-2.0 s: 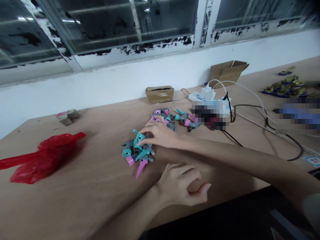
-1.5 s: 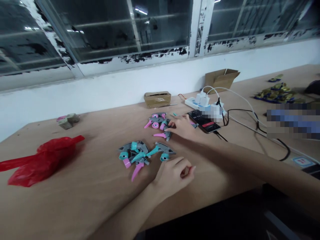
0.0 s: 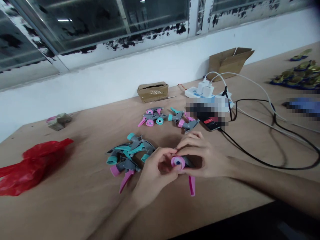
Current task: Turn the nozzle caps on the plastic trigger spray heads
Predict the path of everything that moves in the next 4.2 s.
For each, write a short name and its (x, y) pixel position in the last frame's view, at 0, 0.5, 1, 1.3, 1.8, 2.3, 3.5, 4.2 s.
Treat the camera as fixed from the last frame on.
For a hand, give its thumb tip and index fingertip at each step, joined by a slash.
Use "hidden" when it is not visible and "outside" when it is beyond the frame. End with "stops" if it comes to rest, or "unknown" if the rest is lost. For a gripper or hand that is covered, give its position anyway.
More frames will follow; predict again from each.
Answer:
left hand: (179, 167)/(179, 155) (174, 168)/(178, 160) (173, 168)/(177, 159) (175, 166)/(180, 160) (173, 164)/(177, 163) (172, 162)/(173, 162) (172, 163)/(173, 158) (174, 164)/(175, 163)
right hand: (181, 171)/(176, 160) (180, 170)/(176, 163) (180, 165)/(178, 161) (179, 165)/(180, 159) (180, 164)/(180, 158) (177, 162)/(179, 155) (181, 167)/(175, 152) (181, 169)/(173, 156)

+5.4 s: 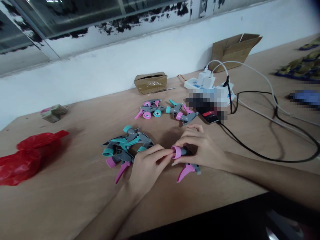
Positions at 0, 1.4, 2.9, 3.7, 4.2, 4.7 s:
pink and grey spray head: (183, 156) (152, 135) (153, 132) stops
pink and grey spray head: (146, 113) (146, 113) (177, 113) (184, 160) (181, 159) (180, 155)
left hand: (171, 156)/(175, 155) (185, 181)/(179, 185) (182, 173)/(176, 182) (177, 162)/(177, 154) (172, 162)/(174, 157) (174, 160)/(171, 154)
right hand: (175, 163)/(178, 150) (140, 133)/(146, 127) (176, 122)/(175, 109) (183, 169)/(178, 158) (176, 168)/(173, 158) (174, 163)/(177, 156)

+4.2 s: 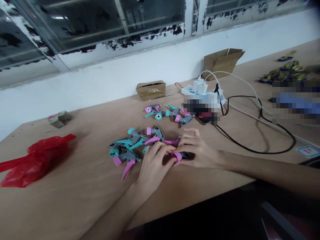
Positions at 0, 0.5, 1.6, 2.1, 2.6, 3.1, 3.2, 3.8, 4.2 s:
pink and grey spray head: (181, 154) (181, 150) (182, 150) (182, 149) (183, 145) (183, 146) stops
left hand: (173, 158)/(175, 153) (175, 156)/(172, 150) (173, 158)/(173, 151) (171, 155)/(173, 154) (172, 153)/(177, 153) (175, 151)/(178, 152) (174, 151)/(177, 152) (174, 157)/(177, 154) (172, 155)/(176, 154)
right hand: (178, 162)/(174, 154) (176, 158)/(177, 152) (178, 156)/(179, 152) (178, 153)/(179, 150) (178, 152)/(181, 147) (177, 154)/(179, 147) (177, 155)/(180, 148) stops

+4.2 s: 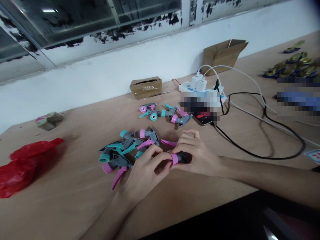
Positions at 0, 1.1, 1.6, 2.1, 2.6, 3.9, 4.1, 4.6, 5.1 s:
pink and grey spray head: (179, 156) (173, 156) (174, 153) (173, 154) (175, 154) (157, 127) (133, 132) (133, 142) (133, 142)
left hand: (166, 163)/(171, 162) (163, 163)/(167, 163) (168, 164)/(173, 164) (167, 160)/(168, 159) (168, 161)/(169, 161) (158, 156)/(161, 159) (161, 160)/(164, 159) (170, 163)/(173, 165) (170, 165)/(173, 166)
right hand: (172, 165)/(174, 157) (174, 172)/(170, 155) (174, 167)/(171, 153) (172, 167)/(170, 154) (172, 166)/(169, 153) (150, 136)/(152, 127) (129, 140)/(128, 130) (154, 118)/(152, 116) (153, 119)/(147, 116)

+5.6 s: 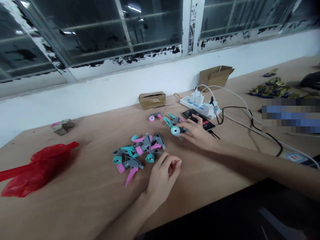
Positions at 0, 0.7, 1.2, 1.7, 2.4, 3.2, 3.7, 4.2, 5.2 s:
teal and grey spray head: (177, 129) (179, 153) (180, 151) (179, 152) (179, 151) (178, 152) (183, 150) stops
left hand: (179, 163)/(181, 166) (180, 161)/(180, 154) (181, 155)/(180, 151) (180, 157)/(179, 153) (182, 155)/(179, 151) (178, 161)/(178, 150) (176, 156)/(174, 154) (174, 157)/(176, 159) (178, 154)/(175, 161)
right hand: (179, 134)/(175, 130) (184, 156)/(177, 151) (184, 153)/(178, 148) (185, 153)/(178, 149) (185, 154)/(177, 147) (184, 155)/(176, 150) (185, 153)/(180, 151) (185, 153)/(180, 150) (185, 156)/(182, 150)

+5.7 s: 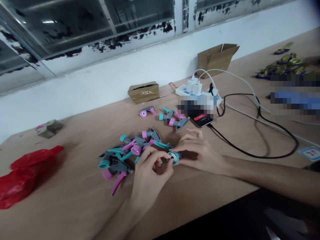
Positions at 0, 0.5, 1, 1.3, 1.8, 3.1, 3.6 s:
teal and grey spray head: (174, 155) (174, 157) (174, 157) (174, 157) (175, 157) (174, 152) (159, 148)
left hand: (167, 161)/(170, 160) (170, 164)/(172, 162) (171, 163)/(171, 163) (171, 163)/(172, 162) (171, 163)/(172, 163) (169, 163)/(174, 163) (143, 119)/(136, 112)
right hand: (176, 161)/(172, 154) (177, 163)/(173, 157) (178, 163)/(173, 156) (178, 164)/(172, 156) (176, 164)/(173, 157) (175, 158)/(173, 151) (162, 154)/(158, 148)

